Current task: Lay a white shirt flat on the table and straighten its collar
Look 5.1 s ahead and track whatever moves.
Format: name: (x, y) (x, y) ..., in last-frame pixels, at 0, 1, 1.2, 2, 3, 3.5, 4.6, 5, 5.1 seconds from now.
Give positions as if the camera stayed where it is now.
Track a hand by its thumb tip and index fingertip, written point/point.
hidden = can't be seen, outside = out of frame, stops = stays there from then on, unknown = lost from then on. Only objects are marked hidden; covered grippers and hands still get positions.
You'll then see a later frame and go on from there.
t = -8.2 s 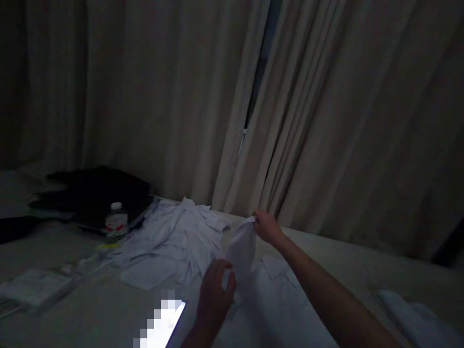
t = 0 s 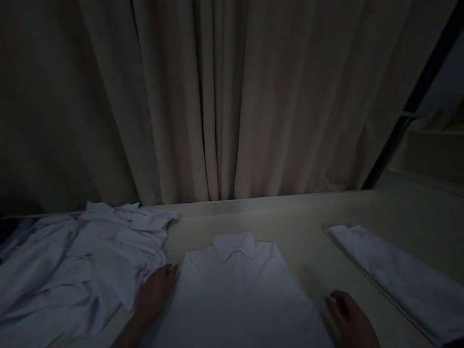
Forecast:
white collared shirt: (238, 298) (232, 281) (232, 281) (232, 279) (232, 273) (232, 269) (232, 274) stops
left hand: (177, 268)/(174, 267) (177, 253)/(177, 260) (181, 251)/(181, 254) (222, 253)/(213, 241) (211, 234)/(210, 237) stops
right hand: (318, 286)/(319, 286) (273, 242)/(274, 244) (271, 240)/(269, 239) (236, 247)/(240, 238) (246, 230)/(245, 232) stops

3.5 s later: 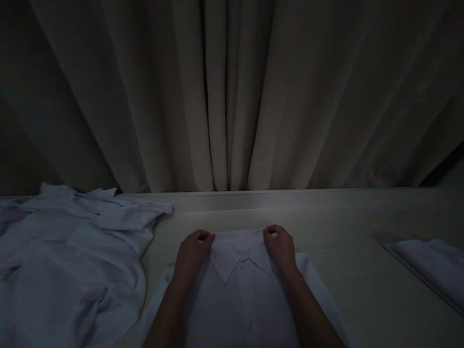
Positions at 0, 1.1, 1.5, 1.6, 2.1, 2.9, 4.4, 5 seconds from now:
white collared shirt: (244, 296) (244, 302) (245, 302) (245, 303) (244, 304) (240, 293) (242, 302) (239, 310)
left hand: (212, 235)/(211, 238) (214, 239)/(214, 238) (215, 237)/(214, 238) (214, 238)/(215, 238) (213, 238)/(213, 240) (281, 271)/(279, 256) (162, 273)/(163, 279) (154, 271)/(158, 276)
right hand: (266, 230)/(265, 231) (264, 231)/(261, 236) (264, 231)/(261, 235) (264, 231)/(262, 235) (264, 232)/(263, 235) (306, 255)/(306, 254) (214, 270)/(210, 269) (210, 270)/(208, 260)

